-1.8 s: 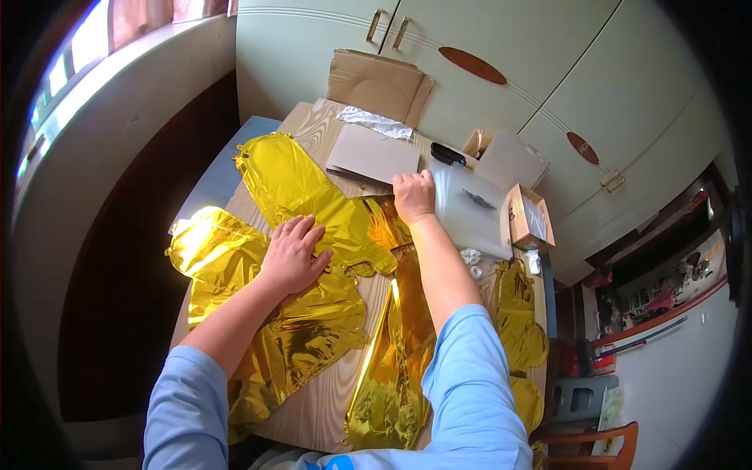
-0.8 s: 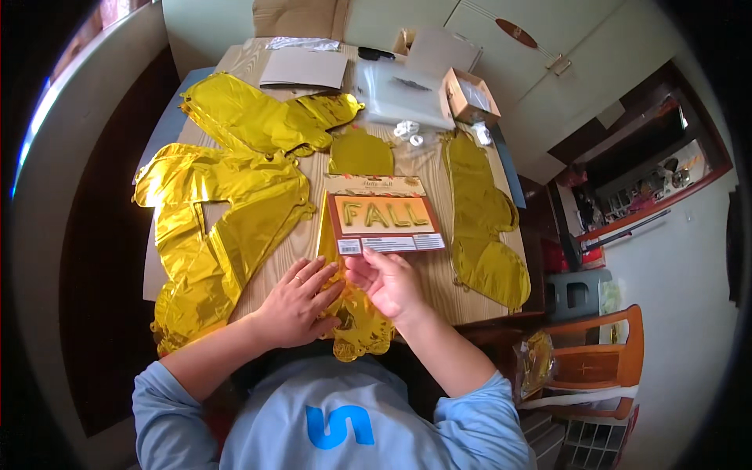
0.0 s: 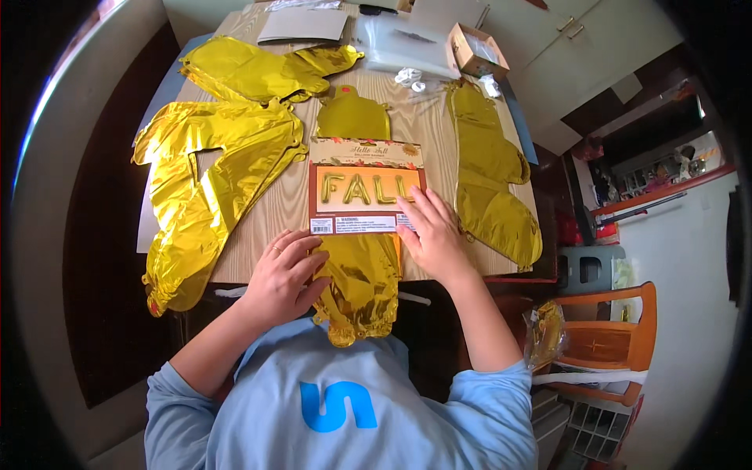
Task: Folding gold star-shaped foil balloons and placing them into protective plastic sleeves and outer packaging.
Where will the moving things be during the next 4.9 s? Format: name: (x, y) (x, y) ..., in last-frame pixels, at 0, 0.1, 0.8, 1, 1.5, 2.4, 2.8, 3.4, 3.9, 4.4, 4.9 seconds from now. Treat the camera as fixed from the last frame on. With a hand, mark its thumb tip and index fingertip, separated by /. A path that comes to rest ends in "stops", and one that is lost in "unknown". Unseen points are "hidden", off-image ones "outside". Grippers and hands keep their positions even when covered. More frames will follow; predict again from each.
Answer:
FALL printed backing card: (367, 187) (362, 197) (350, 205) (352, 205) (348, 210) (354, 208) (353, 220) (410, 212) (373, 224) (369, 227) (372, 220)
gold foil letter balloon: (356, 244) (351, 254) (347, 264) (349, 264) (348, 268) (352, 218) (350, 220) (402, 173) (372, 202) stops
left hand: (325, 282)/(327, 254) (318, 289)/(319, 259) (292, 293)/(309, 258) (300, 285)/(313, 242) (295, 283)/(311, 249) (322, 284)/(331, 266) (311, 302)/(337, 274) (352, 287)/(358, 243) (342, 287)/(364, 265) (327, 278)/(353, 256) (313, 274)/(325, 257)
right hand: (398, 227)/(402, 199) (395, 240)/(398, 210) (405, 260)/(396, 225) (400, 283)/(388, 240) (395, 274)/(386, 245) (390, 256)/(399, 240) (362, 303)/(370, 280) (446, 249)/(436, 245) (400, 262)/(382, 255) (386, 282)/(385, 269) (372, 276)/(371, 258)

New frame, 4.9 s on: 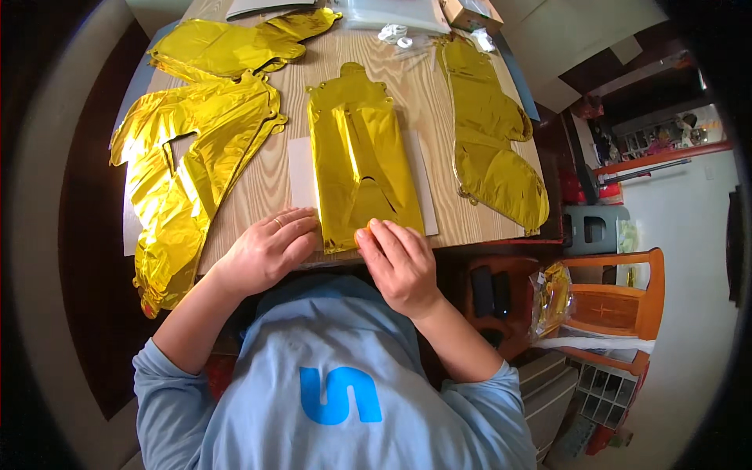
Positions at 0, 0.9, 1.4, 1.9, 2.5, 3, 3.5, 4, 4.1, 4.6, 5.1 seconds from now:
gold foil letter balloon: (362, 164) (359, 162) (357, 160) (354, 159) (351, 152) (361, 162) (355, 153) (354, 149) (352, 146) (354, 163) (354, 154)
left hand: (304, 253)/(315, 234) (296, 259)/(309, 245) (301, 271)/(324, 243) (329, 251)/(344, 220) (387, 235)/(408, 193) (361, 180)/(369, 126) (365, 240)/(361, 177) (365, 236)/(363, 175) (379, 243)/(385, 182) (340, 139)/(343, 91) (375, 263)/(376, 205)
right hand: (368, 250)/(365, 231) (326, 285)/(325, 241) (327, 285)/(332, 237) (333, 282)/(330, 242) (340, 284)/(326, 248) (335, 289)/(323, 244) (360, 278)/(396, 217) (347, 285)/(360, 227) (347, 286)/(360, 227) (349, 286)/(347, 228) (406, 166)/(416, 169)

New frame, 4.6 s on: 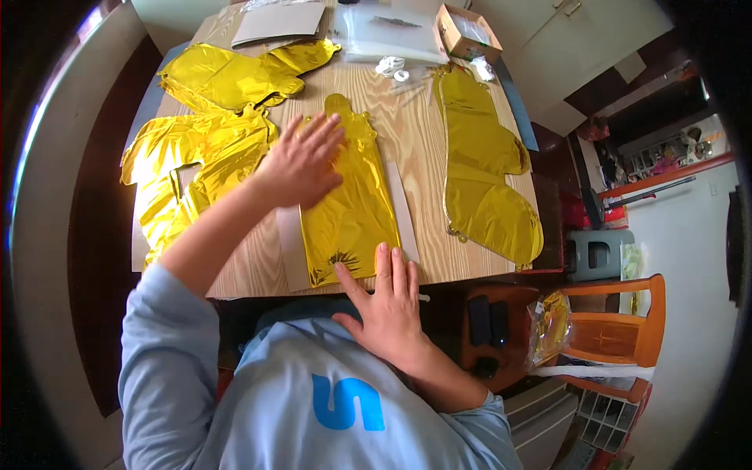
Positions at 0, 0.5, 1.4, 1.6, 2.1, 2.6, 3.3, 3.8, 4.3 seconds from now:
FALL printed backing card: (347, 219) (348, 222) (342, 245) (352, 208) (408, 213) (331, 246) (340, 248) stops
gold foil letter balloon: (347, 200) (348, 190) (344, 211) (339, 207) (326, 197) (337, 208) stops
left hand: (335, 175)/(339, 127) (365, 296)/(367, 241) (332, 300)/(354, 265) (331, 297)/(351, 262) (313, 277)/(322, 236) (351, 309)/(347, 245) (330, 279)/(331, 211) (352, 276)/(367, 221) (329, 206)/(334, 150)
right hand: (339, 316)/(338, 263) (398, 202)/(409, 204) (398, 218)/(402, 224) (409, 176)/(408, 182) (448, 187)/(447, 197) (377, 253)/(391, 206) (319, 335)/(336, 274) (323, 332)/(314, 283) (323, 325)/(328, 272)

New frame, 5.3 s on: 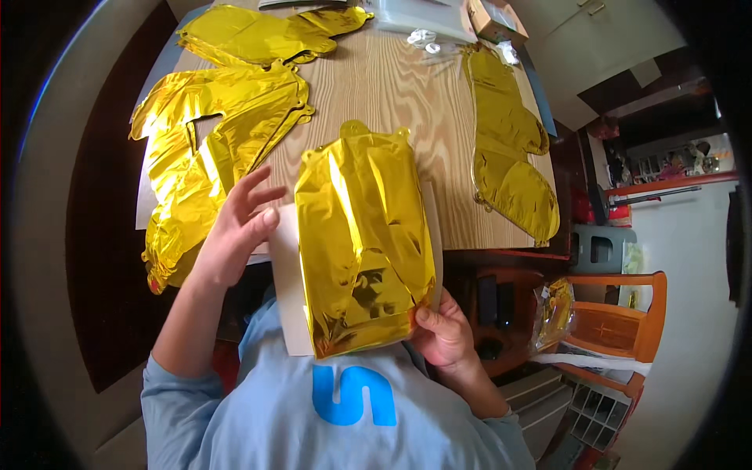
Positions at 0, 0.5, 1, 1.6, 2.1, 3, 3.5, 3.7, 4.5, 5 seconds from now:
FALL printed backing card: (356, 270) (357, 296) (358, 296) (354, 295) (359, 300) (361, 303) (356, 346) (361, 361) (373, 218) (372, 217)
gold foil letter balloon: (362, 241) (360, 253) (372, 248) (366, 241) (370, 256) (370, 263) (367, 295) (365, 320) (373, 202) (384, 201)
left hand: (276, 212)/(268, 171) (333, 251)/(317, 194) (318, 240)/(318, 176) (309, 236)/(319, 223) (315, 263)/(321, 230) (313, 252)/(323, 235) (297, 313)/(287, 298) (286, 350)/(282, 337) (328, 159)/(310, 148) (390, 216)/(392, 161)
right hand: (418, 308)/(409, 284) (418, 263)/(418, 228) (419, 260)/(436, 203) (414, 251)/(413, 228) (419, 273)/(419, 247) (421, 271)/(423, 255) (429, 328)/(435, 316) (428, 372)/(436, 359) (410, 163)/(416, 172) (419, 210)/(438, 167)

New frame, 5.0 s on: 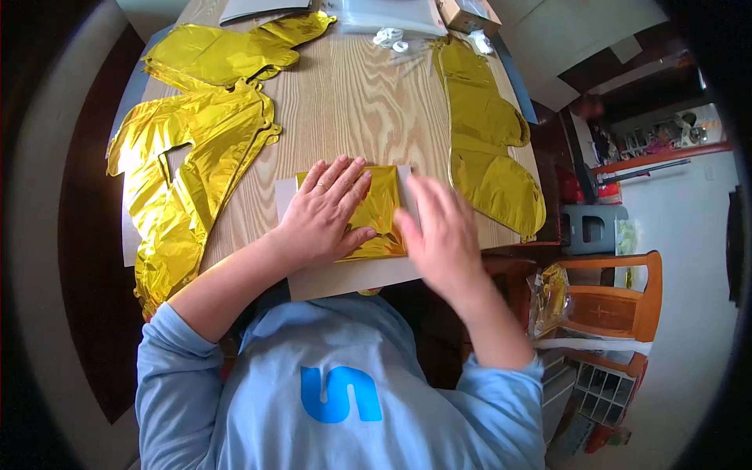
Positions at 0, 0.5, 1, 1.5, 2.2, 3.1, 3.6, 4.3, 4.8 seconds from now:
gold foil letter balloon: (362, 214) (363, 215) (350, 216) (343, 225) (342, 220) (351, 216) (347, 216) (348, 216) (353, 213)
left hand: (370, 229)/(367, 173) (358, 241)/(348, 177) (354, 246)/(344, 177) (327, 309)/(318, 250) (330, 302)/(318, 236) (347, 255)/(340, 181) (327, 260)/(319, 179) (359, 243)/(326, 179) (356, 237)/(332, 175)
right hand: (397, 221)/(414, 176) (359, 291)/(387, 230) (343, 218)/(364, 168) (342, 228)/(360, 170) (342, 227)/(355, 170) (351, 220)/(371, 167) (355, 220)/(378, 166) (354, 223)/(376, 168) (367, 209)/(394, 154)

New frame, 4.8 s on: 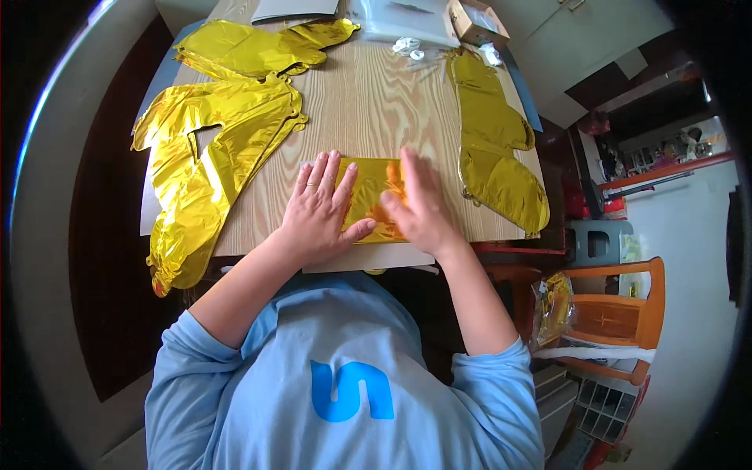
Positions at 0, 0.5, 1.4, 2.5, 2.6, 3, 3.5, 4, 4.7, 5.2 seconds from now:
FALL printed backing card: (367, 217) (364, 217) (371, 246) (513, 121) (476, 106) (361, 172) (353, 167) (353, 167) (361, 176) (361, 176)
gold foil letter balloon: (368, 201) (376, 201) (378, 202) (378, 207) (379, 207) (378, 204) (377, 201) (375, 193) (362, 192) (357, 185)
left hand: (370, 224)/(351, 165) (375, 225)/(351, 167) (376, 223)/(351, 167) (373, 228)/(352, 168) (374, 229)/(353, 167) (374, 228)/(353, 167) (363, 208)/(345, 153) (353, 182)/(344, 142) (330, 158)/(334, 126) (339, 159)/(340, 127)
right hand: (382, 197)/(408, 149) (426, 256)/(412, 260) (420, 266)/(408, 264) (542, 182)/(537, 175) (505, 154)/(499, 151) (435, 218)/(441, 223) (422, 214)/(406, 240) (411, 200)/(409, 197) (371, 180)/(377, 137) unknown

